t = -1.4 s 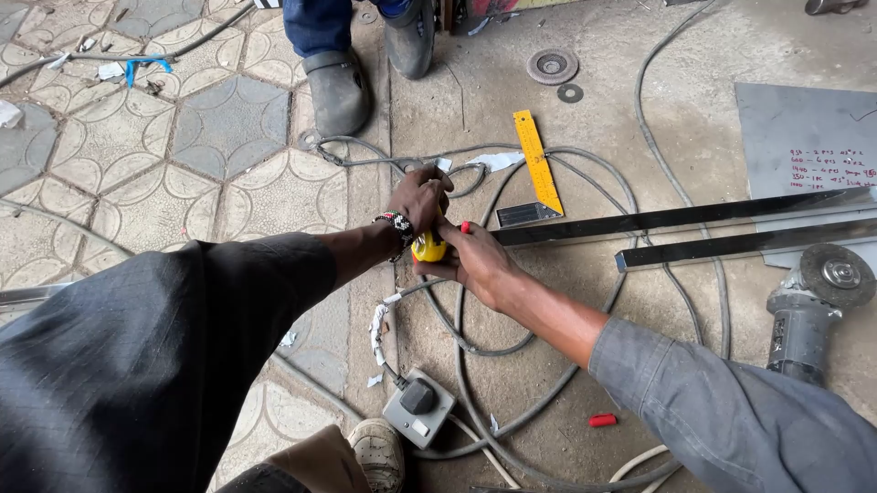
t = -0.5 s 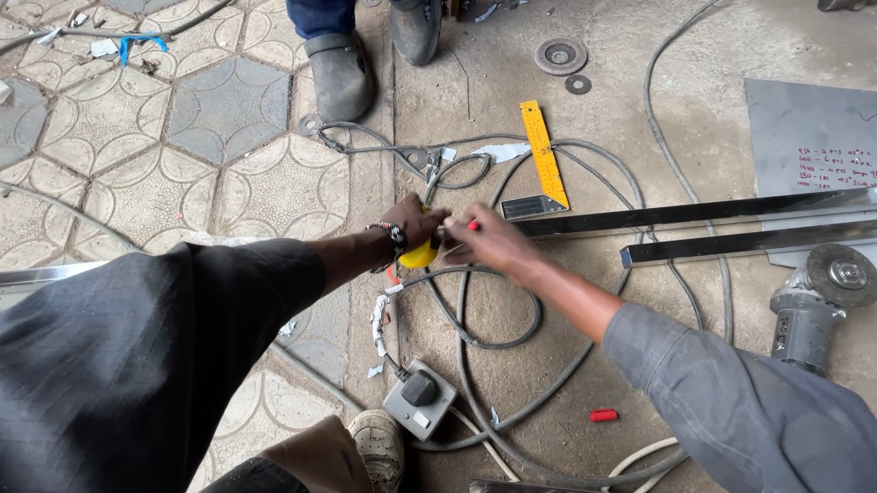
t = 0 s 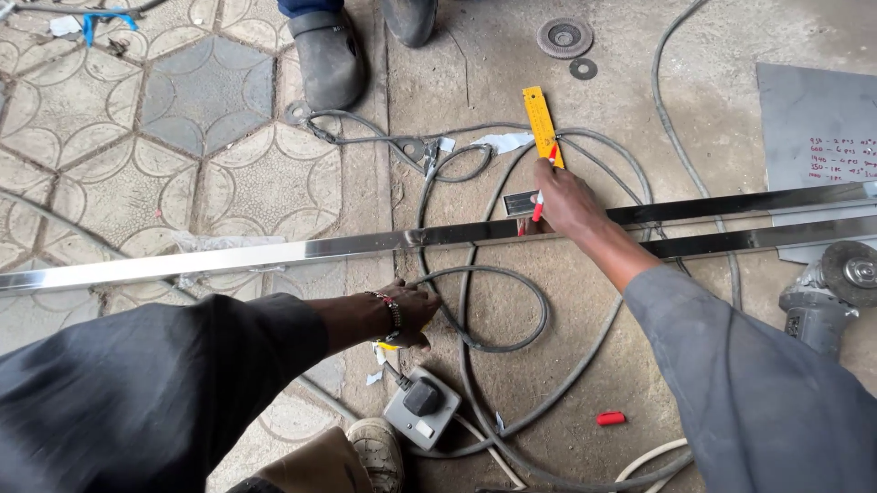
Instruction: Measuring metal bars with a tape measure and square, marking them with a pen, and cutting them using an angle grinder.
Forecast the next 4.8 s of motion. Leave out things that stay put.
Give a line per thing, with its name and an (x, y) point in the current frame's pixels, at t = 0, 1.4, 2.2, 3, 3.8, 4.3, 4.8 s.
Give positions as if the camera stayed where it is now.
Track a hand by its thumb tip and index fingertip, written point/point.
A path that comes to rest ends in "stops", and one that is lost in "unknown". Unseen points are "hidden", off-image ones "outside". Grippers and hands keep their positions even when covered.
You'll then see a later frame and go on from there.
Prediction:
yellow tape measure: (389, 341) (413, 318) stops
yellow try square: (545, 141) (481, 209) (478, 202) stops
red and white marker pen: (545, 183) (518, 213) (557, 184) (535, 208) (519, 224) (521, 221) (518, 234)
left hand: (429, 350)/(437, 302) (423, 274)/(460, 248) (447, 259)/(480, 244) (440, 278)/(472, 246) stops
right hand: (540, 205)/(543, 189) (498, 220)/(506, 215) (539, 173)/(523, 186) (521, 212)/(524, 210) (512, 226)/(506, 224) (517, 223)/(509, 218) (514, 236)/(514, 237)

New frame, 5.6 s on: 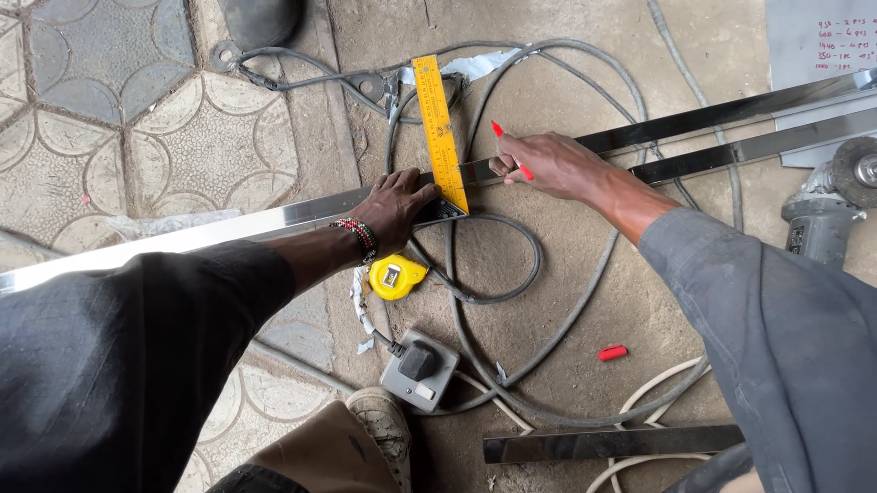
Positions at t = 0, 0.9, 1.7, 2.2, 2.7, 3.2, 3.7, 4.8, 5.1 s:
yellow try square: (441, 144) (468, 162) (450, 131) (455, 130) (454, 128) (455, 129) (454, 129) (446, 145) (449, 149)
red and white marker pen: (513, 151) (508, 150) (540, 118) (534, 127) (517, 137) (507, 150) (505, 162) (512, 129) (517, 129)
long shiny square metal bar: (469, 174) (484, 186) (483, 162) (487, 163) (487, 163) (487, 163) (487, 163) (469, 165) (471, 179)
left hand: (408, 227)/(438, 193) (417, 230)/(446, 204) (422, 204)/(460, 177) (427, 212)/(464, 179) (428, 216)/(463, 176) (426, 212)/(462, 177) (425, 217)/(461, 176) (406, 215)/(438, 184) (407, 218)/(437, 189)
right hand: (510, 181)/(510, 169) (519, 188)/(501, 160) (512, 158)/(531, 140) (517, 125)/(532, 125) (508, 136)/(508, 141) (496, 152)/(496, 153) (499, 158)/(504, 163) (515, 172)/(528, 153) (515, 191)/(528, 156)

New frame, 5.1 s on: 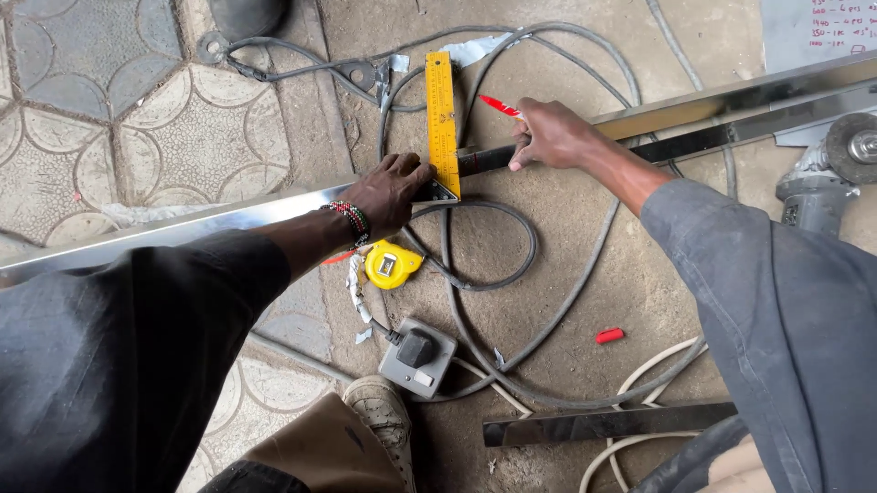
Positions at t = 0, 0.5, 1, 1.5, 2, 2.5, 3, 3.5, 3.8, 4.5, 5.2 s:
yellow try square: (443, 134) (459, 133) (455, 124) (454, 125) (454, 126) (448, 129) (436, 134) (447, 124) (444, 133) (459, 126) (459, 128)
red and white marker pen: (511, 112) (531, 92) (522, 110) (526, 144) (508, 161) (518, 110) (514, 132) (505, 145) (528, 107) (528, 121) (528, 133)
long shiny square metal bar: (466, 163) (490, 160) (490, 162) (490, 162) (490, 162) (490, 162) (463, 165) (476, 164) (478, 164) (498, 160) (498, 160)
left hand: (402, 205)/(431, 175) (414, 203)/(459, 173) (432, 214)/(458, 180) (432, 214)/(460, 178) (431, 213)/(461, 175) (425, 211)/(455, 180) (411, 224)/(428, 180) (423, 235)/(438, 189) (420, 222)/(440, 189) (440, 216)/(457, 184) (442, 214)/(463, 184)
right hand: (510, 175)/(523, 139) (515, 121)/(535, 119) (550, 116)/(541, 125) (547, 143)/(522, 144) (520, 167)/(495, 158) (538, 123)/(527, 116) (518, 173)/(533, 150) (525, 175)/(525, 146) (520, 151)/(539, 134) (547, 131)/(528, 119) (536, 136)/(512, 137)

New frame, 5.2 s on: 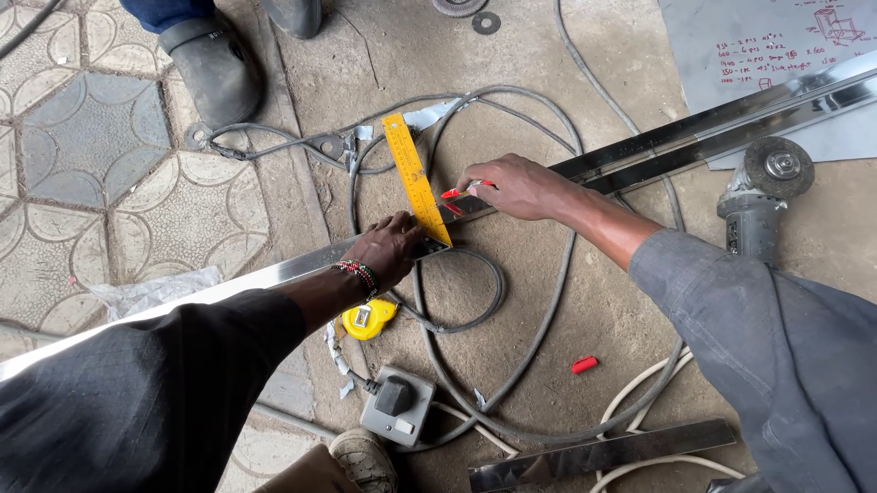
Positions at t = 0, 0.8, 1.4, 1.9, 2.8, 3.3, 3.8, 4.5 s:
yellow try square: (417, 186) (417, 186) (413, 188) (419, 200) (415, 215) (416, 211) (415, 210) (422, 160)
red and white marker pen: (470, 188) (465, 211) (466, 161) (472, 196) (464, 202) (495, 190) (510, 177) (496, 150)
long shiny square metal bar: (448, 212) (448, 212) (448, 212) (439, 215) (432, 229) (447, 219) (443, 216) (431, 233)
left hand: (410, 265)/(426, 235) (410, 267)/(425, 234) (407, 266)/(421, 235) (391, 271)/(410, 243) (386, 282)/(395, 253) (393, 280)/(408, 244) (398, 282)/(399, 248) (378, 245)/(382, 203)
right hand: (476, 190)/(457, 192) (468, 221)/(452, 215) (508, 174)/(496, 174) (484, 224)/(492, 202) (494, 227)/(486, 203) (537, 184)/(517, 185) (530, 177)/(525, 173) (503, 168)/(517, 159)

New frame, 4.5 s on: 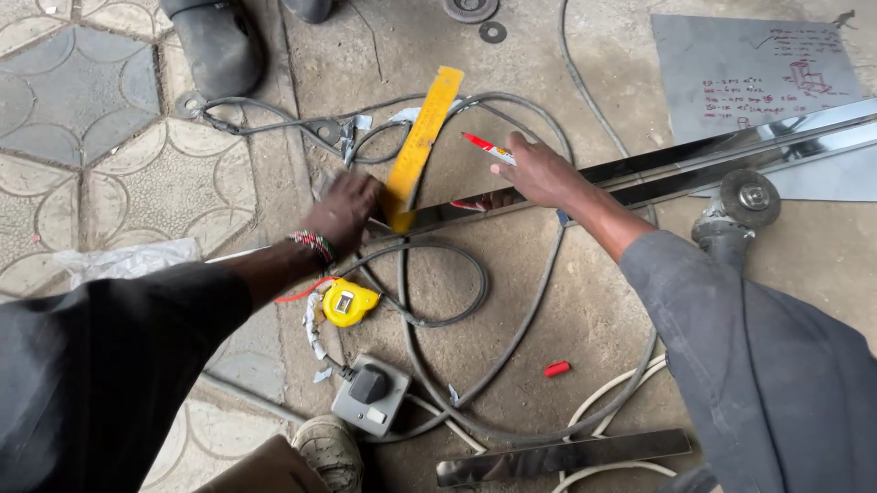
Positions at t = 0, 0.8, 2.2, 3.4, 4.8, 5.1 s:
yellow try square: (418, 155) (391, 164) stops
red and white marker pen: (493, 151) (550, 364) (544, 108) (474, 136) (473, 193) (476, 205)
red marker cap: (556, 368) hidden (484, 88) (447, 89) (464, 165) (461, 169)
left hand: (366, 233)/(374, 191) (405, 268)/(409, 269) (510, 92)/(497, 109) (467, 81)/(459, 97) (467, 146)/(451, 161) (460, 147)/(444, 169)
right hand: (498, 169)/(512, 162) (569, 378)/(558, 356) (505, 132)/(514, 134) (479, 161)/(463, 173) (466, 177)/(458, 188) (458, 184)/(453, 192)

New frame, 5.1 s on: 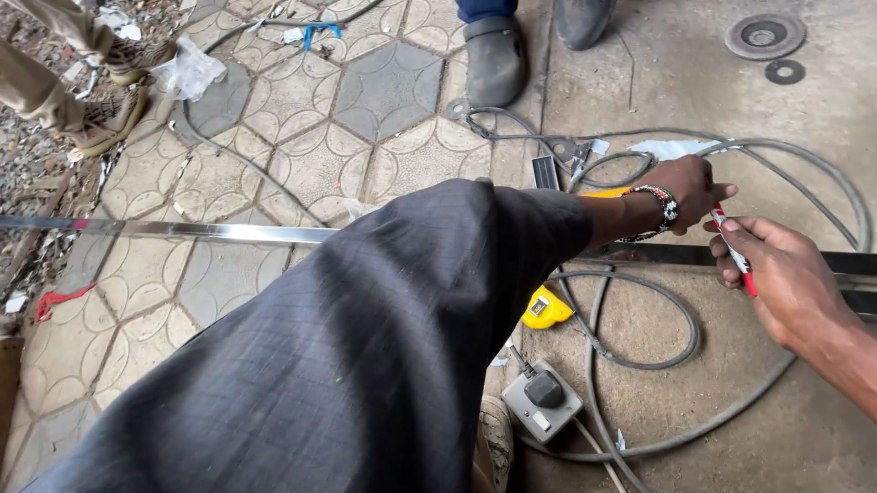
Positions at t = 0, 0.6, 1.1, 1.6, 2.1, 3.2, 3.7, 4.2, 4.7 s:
red and white marker pen: (734, 253) (710, 211) (701, 212) (696, 258) (689, 275) (732, 357) (735, 367) (745, 355) (749, 253)
red marker cap: (717, 212) hidden hidden hidden (693, 229) (710, 358) (710, 369) (703, 343) (753, 214)
long shiny square metal bar: (617, 252) (617, 252) (617, 252) (617, 252) (617, 252) (649, 247) (651, 248) (653, 248) (668, 249)
left hand: (735, 189)/(703, 207) (715, 194)/(696, 209) (707, 183)/(690, 210) (701, 195)/(681, 215) (693, 209)/(681, 224) (626, 264)/(630, 254) (627, 269)/(633, 259) (626, 263)/(645, 251) (706, 236)/(676, 228)

